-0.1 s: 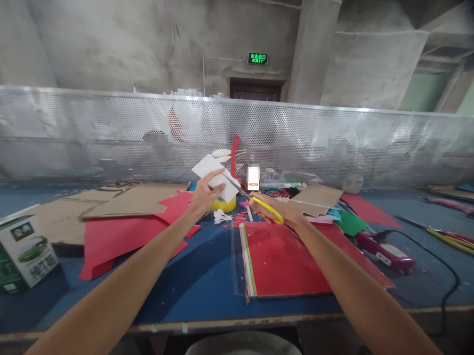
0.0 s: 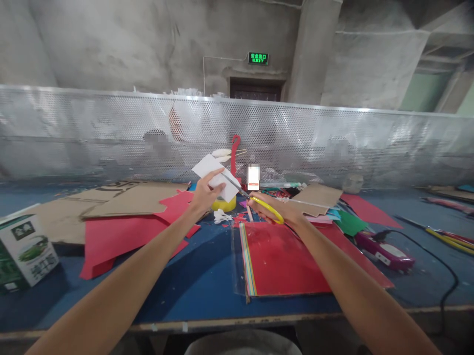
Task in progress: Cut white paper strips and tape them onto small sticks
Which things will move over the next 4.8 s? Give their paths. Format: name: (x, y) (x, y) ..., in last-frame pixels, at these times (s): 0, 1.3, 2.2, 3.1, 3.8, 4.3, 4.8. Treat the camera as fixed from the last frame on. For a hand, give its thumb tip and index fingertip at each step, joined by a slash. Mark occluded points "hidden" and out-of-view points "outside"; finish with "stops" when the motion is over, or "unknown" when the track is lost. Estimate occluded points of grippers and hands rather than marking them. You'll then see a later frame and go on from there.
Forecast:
white paper sheet: (216, 177) (226, 192) (229, 193) (230, 193) (231, 195) (232, 199) (232, 202)
left hand: (226, 184)/(224, 171) (221, 190)/(224, 184) (228, 193)/(231, 185) (225, 191)/(231, 186) (226, 193)/(229, 184) (230, 197)/(234, 188) (231, 200)/(235, 191)
right hand: (250, 205)/(254, 210) (260, 212)/(258, 208) (257, 212)/(259, 210) (258, 211)/(258, 209) (256, 212)/(259, 210) stops

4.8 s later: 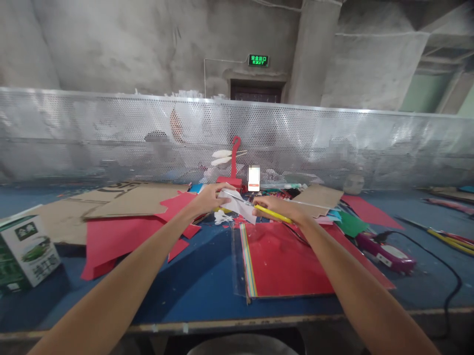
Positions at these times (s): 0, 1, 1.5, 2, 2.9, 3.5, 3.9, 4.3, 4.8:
yellow-handled scissors: (264, 209) (299, 217) (303, 222) (310, 229) stops
white paper sheet: (233, 202) (231, 210) (228, 218) (227, 220) (196, 212) (182, 208) stops
left hand: (232, 200)/(236, 191) (226, 196)/(232, 188) (227, 200)/(235, 194) (226, 202)/(236, 197) (197, 199)/(200, 190) (242, 201)/(242, 198) (242, 202)/(238, 195) (242, 201)/(238, 201) (243, 201)/(239, 202)
right hand: (253, 213)/(258, 213) (295, 219)/(293, 214) unknown

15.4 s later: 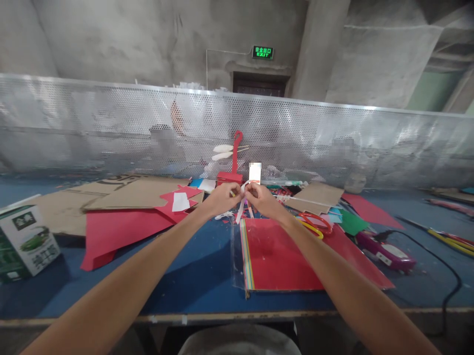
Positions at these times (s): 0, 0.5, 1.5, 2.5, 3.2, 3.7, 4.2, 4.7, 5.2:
white paper strip: (242, 200) (242, 199) (244, 196) (239, 195) (239, 198) (234, 199) (224, 193) (231, 192) (241, 190)
white paper strip: hidden hidden hidden hidden hidden (243, 194) (271, 199) (263, 228) (263, 228)
left hand: (244, 194)/(241, 198) (241, 194)/(240, 198) (246, 197)/(241, 201) (238, 194)/(234, 193) (239, 194)/(235, 192) (225, 196)/(230, 193) (226, 185)/(225, 191) (237, 184)/(239, 183) (237, 184)/(236, 185)
right hand: (245, 193)/(245, 195) (245, 192)/(246, 195) (243, 194)/(245, 197) (245, 193)/(246, 196) (242, 196)/(243, 197) (246, 197)/(250, 192) (261, 187)/(263, 185) (242, 202)/(241, 193) (245, 193)/(246, 192)

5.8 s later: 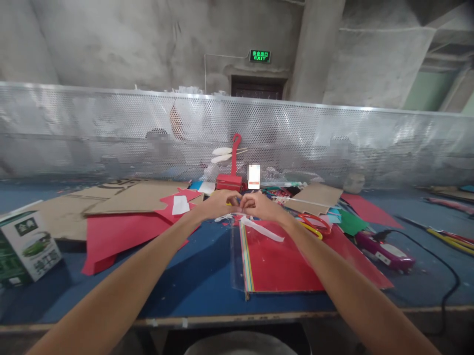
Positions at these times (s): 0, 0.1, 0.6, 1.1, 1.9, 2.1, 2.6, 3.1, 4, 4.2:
white paper strip: (238, 208) (237, 211) (242, 207) (242, 207) (245, 197) (247, 196) (245, 199) (235, 201) (240, 202) (239, 203)
left hand: (242, 210)/(244, 204) (241, 209)/(242, 207) (239, 207)/(238, 209) (237, 211)/(237, 213) (240, 209)/(240, 205) (243, 208)/(247, 200) (241, 203)/(245, 200) (239, 195)/(239, 189) (236, 198)/(243, 196) (237, 198)/(242, 196)
right hand: (241, 211)/(242, 210) (241, 211)/(244, 209) (240, 217)/(240, 206) (240, 209)/(239, 209) (244, 196)/(245, 198) (245, 194)/(246, 194) (244, 201)/(243, 191) (241, 203)/(239, 201) (240, 205)/(239, 204) (240, 205)/(239, 205)

